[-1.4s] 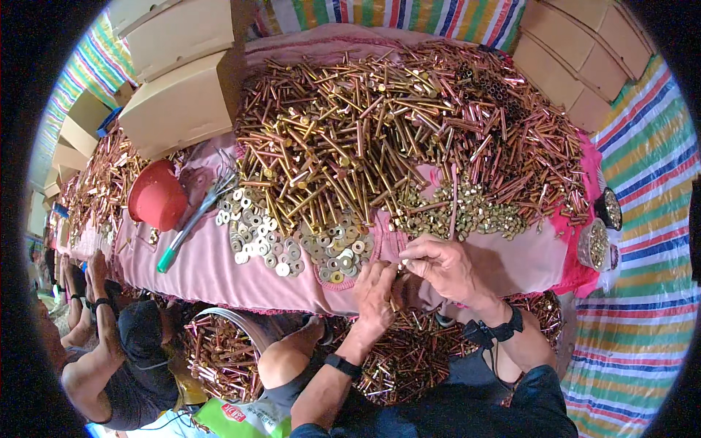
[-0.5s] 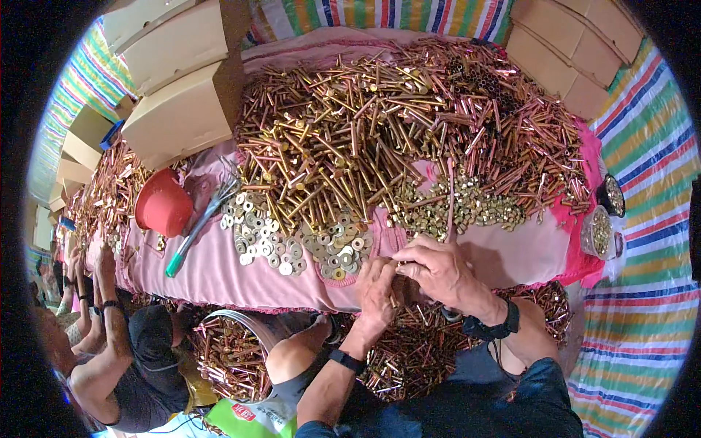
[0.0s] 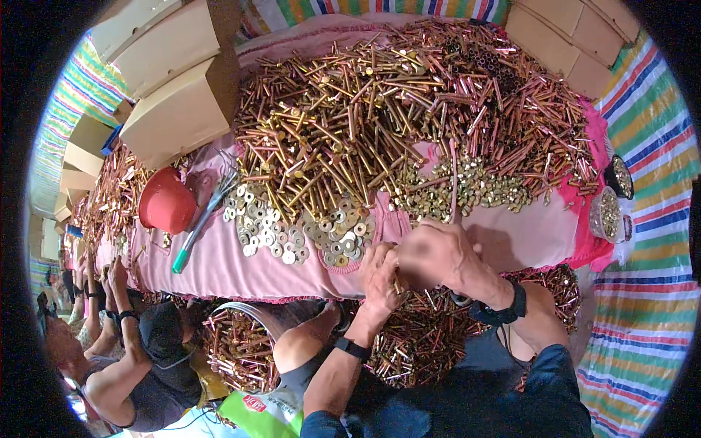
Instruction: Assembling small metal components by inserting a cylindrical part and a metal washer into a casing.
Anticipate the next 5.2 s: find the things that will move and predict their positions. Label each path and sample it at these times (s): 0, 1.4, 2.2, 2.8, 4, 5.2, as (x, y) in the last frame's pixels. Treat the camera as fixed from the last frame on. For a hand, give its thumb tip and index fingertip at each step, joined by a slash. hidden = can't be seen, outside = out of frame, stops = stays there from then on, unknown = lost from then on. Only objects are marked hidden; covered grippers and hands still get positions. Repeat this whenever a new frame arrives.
brass-coloured bolt: hidden (365, 249) (401, 266) (384, 254) (388, 253) (396, 247)
copper-coloured metal sleeve: hidden hidden hidden hidden (506, 165) (401, 210)
left hand: (404, 267)/(403, 250) (381, 241)/(366, 231) (403, 265)/(400, 253) (395, 257)/(392, 248) (395, 256)/(390, 247) (400, 254)/(397, 251)
right hand: (400, 260)/(412, 245) (419, 231)/(422, 232) (380, 227)/(380, 221) (389, 223)/(394, 223) (498, 165)/(499, 165) (405, 231)/(404, 204)

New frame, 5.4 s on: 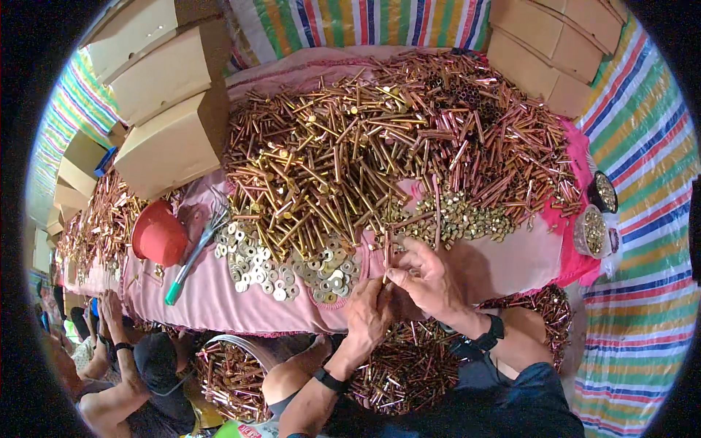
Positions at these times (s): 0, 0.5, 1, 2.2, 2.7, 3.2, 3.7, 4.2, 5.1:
brass-coloured bolt: (384, 283) (386, 283) (391, 285) (382, 290) (392, 297) (383, 294) (388, 291) (389, 294) (394, 293)
copper-coloured metal sleeve: (388, 250) (395, 265) (398, 271) hidden hidden hidden hidden hidden hidden
small brass nut: hidden hidden hidden hidden (371, 245) (383, 254) (391, 271) (391, 289) (395, 287)
left hand: (389, 289)/(385, 280) (385, 300)/(385, 279) (391, 295)/(389, 283) (393, 294)/(386, 282) (391, 307)/(392, 295) (391, 298)/(384, 298) (395, 297)/(390, 285) (389, 311)/(391, 290) (391, 306)/(396, 288)
right hand: (391, 274)/(398, 242) (394, 284)/(392, 257) (397, 272)/(398, 259) (387, 283)/(389, 278) (372, 252)/(375, 243) (382, 254)/(384, 245) (398, 279)/(390, 268) (394, 294)/(393, 284) (400, 293)/(391, 283)

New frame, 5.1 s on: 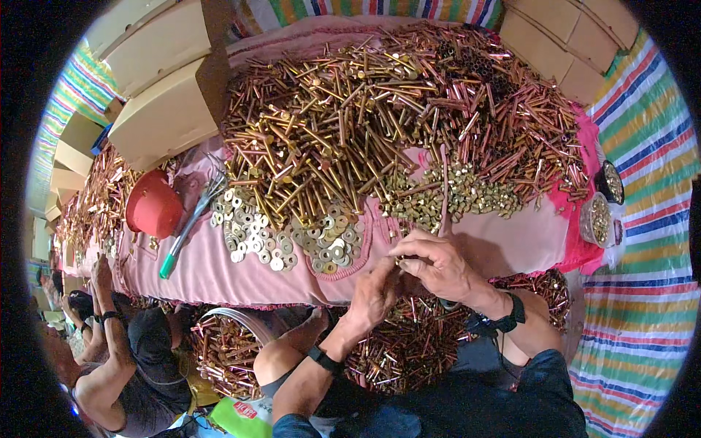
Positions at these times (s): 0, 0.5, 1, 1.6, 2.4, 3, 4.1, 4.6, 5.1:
metal hand rake with green handle: (191, 221) (191, 221) (191, 221) (191, 221) (191, 221) (191, 221) (197, 223) (233, 169) (290, 185)
brass-coloured bolt: (396, 265) (402, 262) (401, 268) (413, 259) (418, 249) hidden hidden hidden hidden
small brass nut: (399, 258) (409, 246) hidden hidden hidden hidden hidden hidden hidden
left hand: (392, 279)/(399, 260) (395, 279)/(404, 259) (399, 279)/(405, 261) (409, 279)/(407, 262) (412, 277)/(410, 262) (429, 292)/(427, 283) (192, 249)/(183, 245) (233, 166)/(244, 177) (283, 200)/(301, 219)
right hand: (404, 265)/(395, 254) (415, 254)/(407, 243) (409, 270)/(410, 255) (408, 273)/(417, 259) (419, 266)/(422, 253) (432, 222)/(445, 229) (396, 260)/(399, 254) (356, 241)/(356, 237) (297, 215)/(312, 187)

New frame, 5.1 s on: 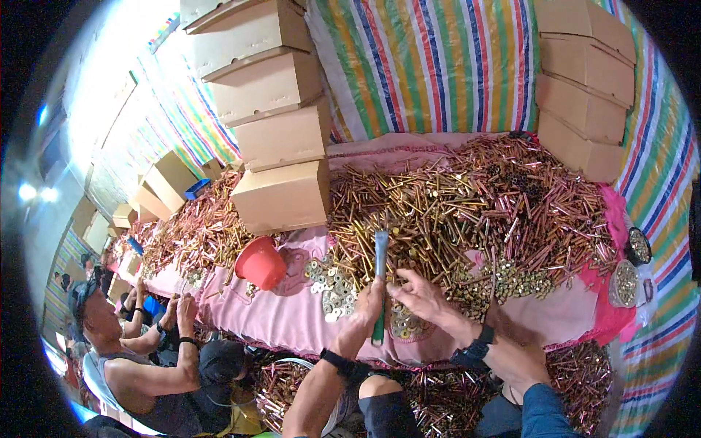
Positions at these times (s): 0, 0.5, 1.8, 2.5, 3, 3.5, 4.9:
metal hand rake with green handle: (380, 272) (387, 291) (456, 199) (470, 256) (452, 184) (451, 225) (382, 186)
left hand: (374, 280)/(384, 297) (393, 289)/(404, 300) (375, 375)/(376, 374) (386, 399)/(381, 389) (358, 408)/(355, 403) (364, 406)/(362, 399) (360, 414)/(355, 406)
right hand: (387, 290)/(395, 275) (392, 327)/(400, 309) (457, 211)/(459, 196) (483, 289)/(488, 257) (462, 205)/(461, 184) (463, 251)/(466, 230) (392, 201)/(389, 183)

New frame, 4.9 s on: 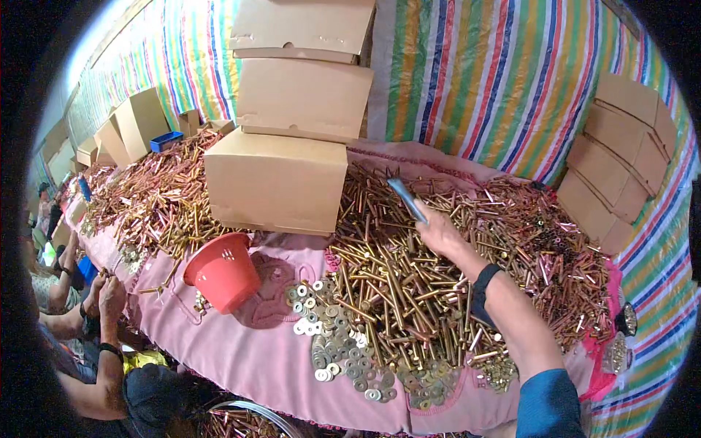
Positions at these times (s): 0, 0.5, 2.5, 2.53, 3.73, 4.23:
metal hand rake with green handle: (410, 203) (436, 234) (475, 331) (483, 327) (484, 295) (569, 230)
left hand: outside outside outside outside (348, 411)/(362, 402) (357, 405)/(361, 389)
right hand: (422, 227)/(420, 201) (459, 271)/(448, 236) (504, 370)/(496, 325) (506, 371)/(498, 325) (503, 342)/(502, 303) (573, 267)/(574, 237)

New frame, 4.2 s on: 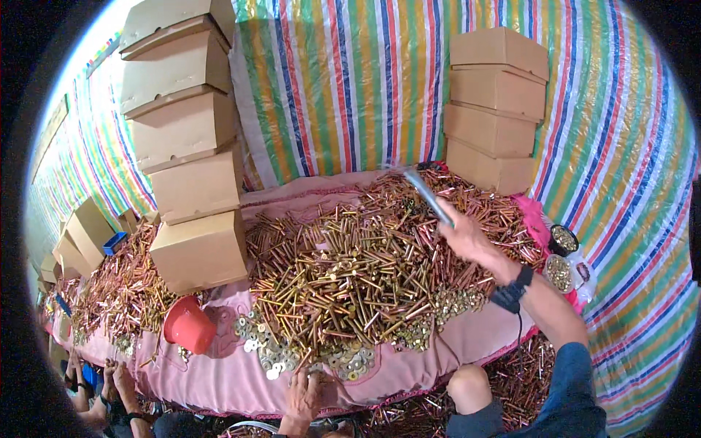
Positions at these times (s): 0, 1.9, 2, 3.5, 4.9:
metal hand rake with green handle: (430, 199) (432, 227) (431, 226) (497, 227) (539, 261)
left hand: (322, 390)/(319, 376) (327, 381)/(318, 371) (325, 381)/(316, 371) (321, 381)/(314, 369) (362, 357)/(361, 361)
right hand: (445, 227)/(441, 202) (441, 239)/(436, 221) (441, 242)/(435, 223) (495, 243)/(500, 227) (489, 330)/(485, 315)

